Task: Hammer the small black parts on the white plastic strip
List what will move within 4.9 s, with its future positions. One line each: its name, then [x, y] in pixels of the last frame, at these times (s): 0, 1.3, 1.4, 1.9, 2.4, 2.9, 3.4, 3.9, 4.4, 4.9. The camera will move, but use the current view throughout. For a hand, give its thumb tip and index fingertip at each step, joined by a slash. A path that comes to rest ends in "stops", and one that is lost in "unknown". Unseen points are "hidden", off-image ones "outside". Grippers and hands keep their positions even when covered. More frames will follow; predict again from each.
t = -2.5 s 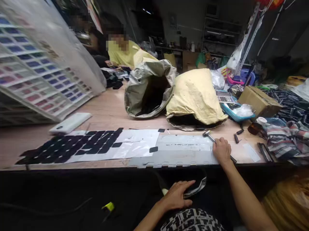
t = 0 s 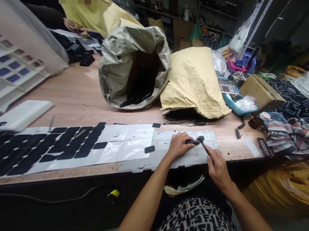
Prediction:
small metal hammer: [207, 150] [211, 137] [211, 138] [211, 138] [211, 138] [211, 139] [212, 138] [213, 139] [209, 150] [206, 151]
small black plastic part: [192, 142] [191, 138] [191, 141] [193, 152] hidden hidden hidden hidden hidden hidden
small black plastic part: hidden hidden hidden hidden hidden hidden [181, 122] [190, 142] stops
left hand: [194, 143]/[194, 141] [193, 140]/[191, 138] [193, 142]/[190, 140] [192, 151]/[192, 153] [179, 180]/[176, 182] [183, 120]/[184, 118] [183, 121]/[180, 118] [190, 144]/[190, 140] [192, 146]/[192, 143] [192, 146]/[192, 143]
right hand: [209, 157]/[205, 145] [216, 142]/[212, 136] [216, 142]/[212, 136] [215, 142]/[212, 136] [215, 142]/[212, 136] [215, 142]/[212, 136] [215, 142]/[212, 137] [215, 140]/[212, 136] [210, 156]/[209, 145] [208, 157]/[204, 146]

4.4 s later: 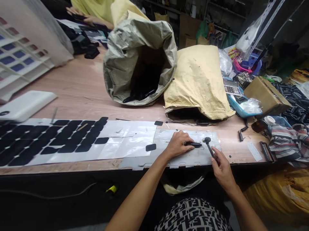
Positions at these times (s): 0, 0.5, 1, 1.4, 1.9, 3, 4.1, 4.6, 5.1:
small metal hammer: [211, 152] [208, 153] [206, 151] [217, 143] [217, 143] [216, 144] [207, 153] [214, 144] [217, 141]
small black plastic part: [194, 144] [193, 144] [193, 143] [192, 142] [191, 185] hidden hidden hidden hidden
small black plastic part: [203, 124] [203, 124] [203, 124] [203, 124] [203, 124] [206, 125] [193, 144] [193, 144] [197, 168]
left hand: [194, 147]/[194, 143] [194, 147]/[194, 144] [193, 145]/[193, 143] [192, 145]/[192, 142] [190, 188]/[191, 185] [205, 127]/[204, 126] [194, 147]/[194, 143] [194, 146]/[193, 143] [194, 170]/[196, 167]
right hand: [212, 158]/[211, 147] [210, 159]/[207, 148] [209, 156]/[205, 145] [220, 147]/[218, 141] [220, 148]/[218, 141] [220, 149]/[218, 142] [209, 158]/[205, 148] [217, 148]/[214, 141] [220, 146]/[219, 140]

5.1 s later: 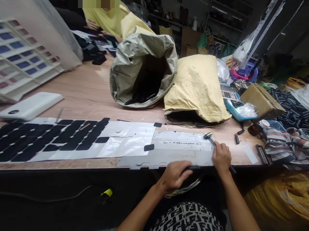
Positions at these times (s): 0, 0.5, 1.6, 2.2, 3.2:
small metal hammer: [214, 143] [214, 143] [214, 145] [203, 150] [215, 142]
left hand: [190, 170]/[193, 167] [181, 187]/[183, 184] [188, 145]/[189, 143] stops
right hand: [217, 148]/[215, 142] [217, 148]/[215, 142] [217, 148]/[215, 142] [206, 154]/[202, 146] [217, 145]/[216, 140]

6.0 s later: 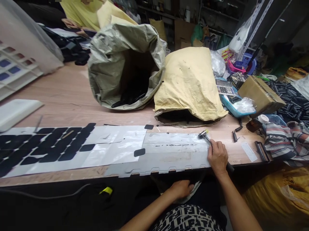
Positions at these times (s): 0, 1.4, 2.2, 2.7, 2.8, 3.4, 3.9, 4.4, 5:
small metal hammer: [210, 142] [209, 142] [202, 154] [198, 155] [199, 155] [196, 155] [208, 143] [206, 145] [206, 144]
small black plastic part: hidden [186, 143] [187, 145] [186, 145] [187, 144] [186, 144] [187, 144] [181, 186] hidden
left hand: [194, 195]/[192, 196] [187, 145]/[188, 142] [188, 147]/[189, 143] [187, 147]/[189, 144] [187, 147]/[189, 144] [187, 146]/[189, 143] [187, 146]/[188, 143] [179, 189]/[182, 187] [182, 133]/[185, 130]
right hand: [212, 146]/[211, 140] [212, 146]/[211, 140] [204, 158]/[201, 149] [202, 160]/[198, 151] [202, 160]/[198, 151] [199, 159]/[195, 151] [210, 148]/[209, 141] stops

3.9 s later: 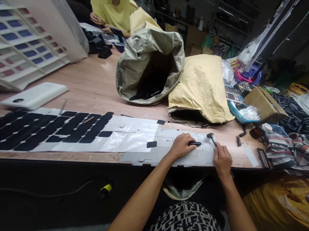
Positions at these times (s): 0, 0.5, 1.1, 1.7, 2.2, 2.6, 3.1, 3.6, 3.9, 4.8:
small metal hammer: [215, 144] [212, 146] [212, 145] [211, 145] [212, 146] [212, 151] [207, 153] [211, 148] [216, 145] [215, 145]
small black plastic part: [195, 143] [185, 183] hidden hidden hidden hidden hidden hidden hidden hidden
small black plastic part: hidden hidden hidden hidden [195, 145] [196, 144] [194, 144] [196, 144] [197, 143] [196, 189]
left hand: [195, 145]/[196, 142] [183, 185]/[186, 184] [193, 132]/[195, 130] [187, 121]/[187, 119] [195, 147]/[196, 143] [195, 146]/[196, 143] [195, 146]/[196, 143] [195, 146]/[195, 144] [196, 145]/[196, 144] [199, 195]/[201, 190]
right hand: [217, 149]/[215, 143] [215, 149]/[214, 144] [215, 150]/[213, 144] [215, 150]/[213, 144] [216, 149]/[214, 144] [215, 155]/[212, 147] [210, 157]/[206, 150] [214, 151]/[211, 146] [218, 149]/[217, 144] [218, 149]/[217, 144]

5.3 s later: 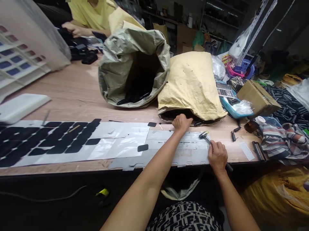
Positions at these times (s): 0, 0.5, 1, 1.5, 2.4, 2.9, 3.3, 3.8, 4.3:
small metal hammer: [210, 142] [210, 142] [205, 148] [201, 150] [209, 141] stops
left hand: [192, 118]/[187, 121] [188, 145]/[187, 143] [187, 145]/[188, 142] [188, 145]/[188, 142] [190, 150]/[191, 149] [175, 179]/[176, 176] unknown
right hand: [212, 146]/[211, 141] [212, 146]/[211, 141] [208, 151]/[205, 146] [203, 153]/[200, 148] [212, 144]/[211, 141] stops

